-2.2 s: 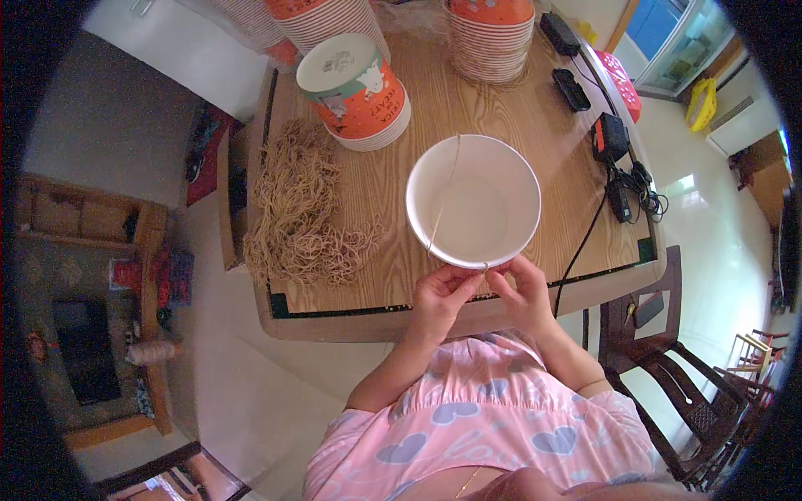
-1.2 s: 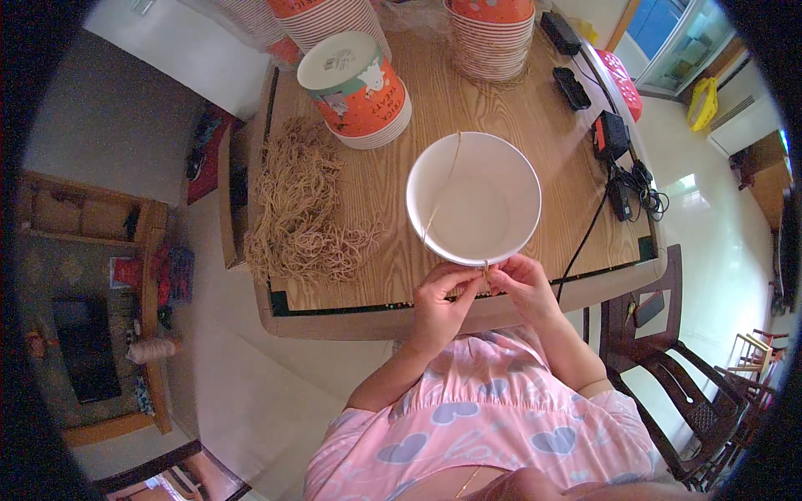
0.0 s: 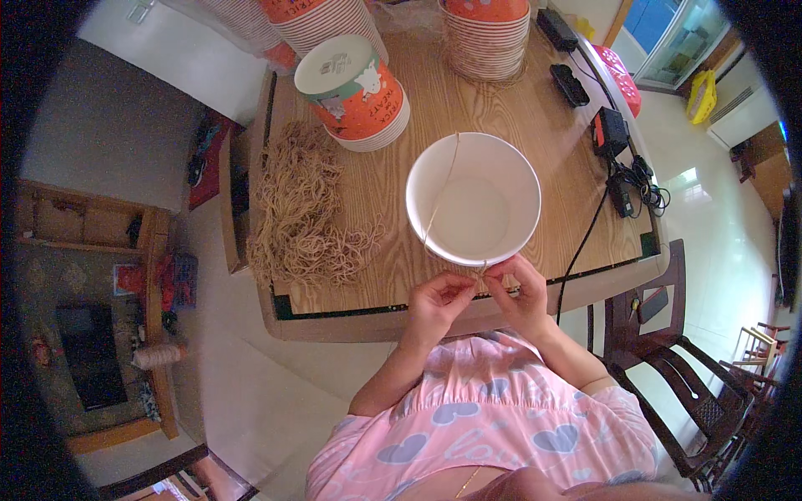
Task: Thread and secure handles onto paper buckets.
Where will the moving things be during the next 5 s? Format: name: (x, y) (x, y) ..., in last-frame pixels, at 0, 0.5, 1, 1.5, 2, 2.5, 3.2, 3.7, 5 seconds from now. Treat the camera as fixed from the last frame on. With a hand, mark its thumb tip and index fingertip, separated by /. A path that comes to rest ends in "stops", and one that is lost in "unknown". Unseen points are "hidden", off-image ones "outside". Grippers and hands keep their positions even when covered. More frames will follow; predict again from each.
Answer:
twine handle: (425, 239) (426, 240) (422, 240) (466, 249) (462, 250) (474, 247) (479, 245) (479, 233) (526, 229)
left hand: (473, 290)/(473, 282) (477, 288)/(478, 283) (470, 285)/(472, 278) (475, 304)/(472, 297) (462, 291)/(467, 285) (474, 281)/(471, 273) (476, 277)/(474, 267) (494, 291)/(493, 283) (477, 272)/(477, 270)
right hand: (487, 282)/(493, 276) (492, 278)/(497, 271) (484, 289)/(486, 286) (482, 292)/(481, 287) (488, 293)/(487, 280) (490, 294)/(493, 282) (501, 279)/(493, 270) (496, 281)/(492, 267) (535, 273)/(542, 266)

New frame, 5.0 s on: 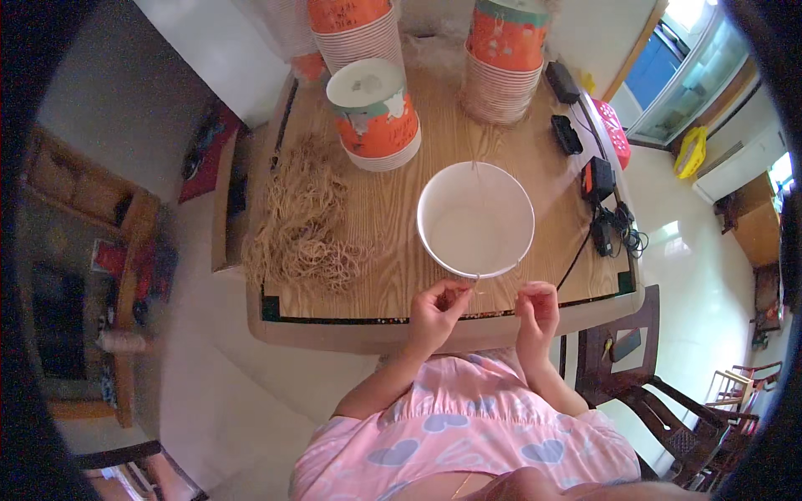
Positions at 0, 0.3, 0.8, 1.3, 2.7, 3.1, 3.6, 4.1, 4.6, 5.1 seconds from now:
right hand: (521, 297)/(529, 291) (483, 296)/(483, 284) (482, 295)/(481, 292) (483, 295)/(484, 292) (485, 293)/(484, 287) (483, 291)/(483, 287) (486, 286)/(486, 286) (482, 287)/(485, 287) (482, 298)/(486, 297) (479, 305)/(483, 301)

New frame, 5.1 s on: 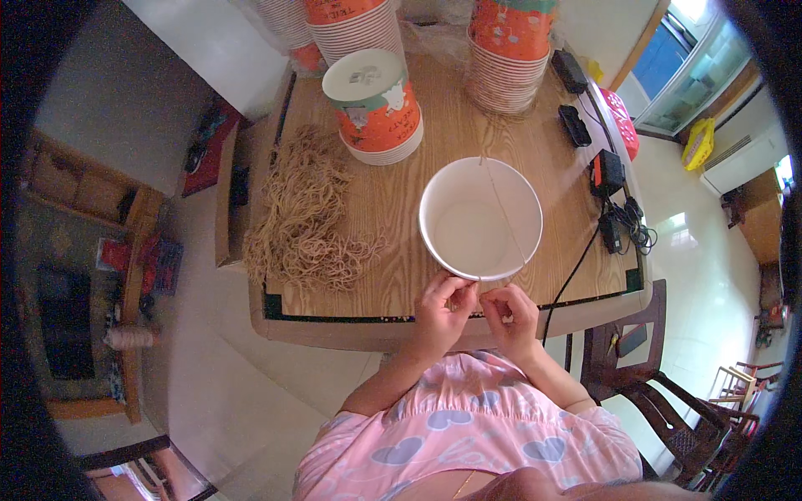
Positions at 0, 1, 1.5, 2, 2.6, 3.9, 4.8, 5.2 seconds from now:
orange Halloween paper bucket: (481, 219) (485, 217) (487, 215) (461, 210) (447, 206) (444, 203) (440, 193) (437, 193)
twine handle: (521, 253) (518, 249) (520, 251) (513, 210) (496, 214) (490, 220) (490, 188) (488, 188)
left hand: (473, 287)/(472, 281) (472, 278)/(474, 277) (471, 281)/(475, 260) (472, 252)/(471, 242) (462, 244)/(459, 234) (465, 253)/(468, 236) (463, 246)/(461, 236) (462, 246)/(460, 237)
right hand: (484, 303)/(489, 301) (487, 286)/(485, 286) (493, 283)/(492, 282) (494, 253)/(495, 247) (494, 257)/(493, 250) (484, 266)/(486, 257) (474, 252)/(478, 246) (478, 257)/(483, 254)

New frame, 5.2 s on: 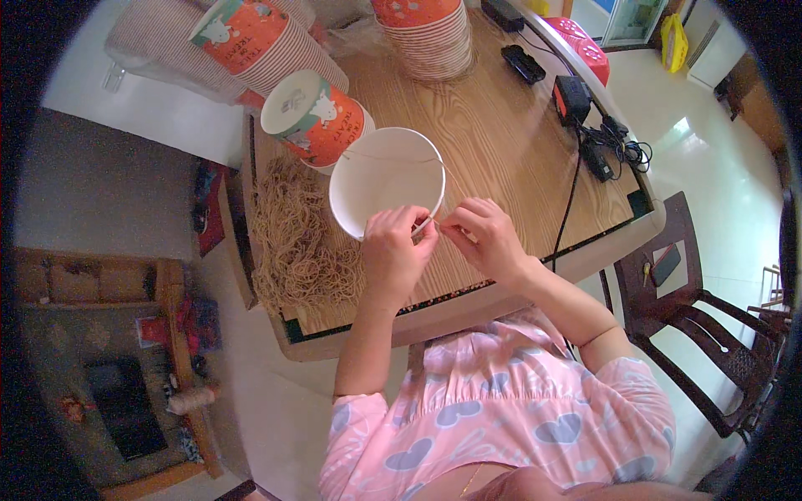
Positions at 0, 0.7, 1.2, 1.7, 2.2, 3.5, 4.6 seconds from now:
orange Halloween paper bucket: (387, 184) (382, 186) (409, 192) (421, 203) (448, 205) outside outside
twine handle: (436, 160) (432, 159) (479, 179) (463, 154) (496, 149) hidden hidden
left hand: (430, 226)/(423, 218) (428, 222)/(419, 219) (436, 251)/(434, 244) (441, 265)/(445, 253) (450, 273)/(454, 268) (464, 238)/(461, 225) (465, 241)/(462, 228)
right hand: (449, 231)/(453, 227) (446, 223)/(447, 219) (481, 174)/(478, 145) (474, 160)/(467, 159) (484, 171)/(483, 164) outside outside

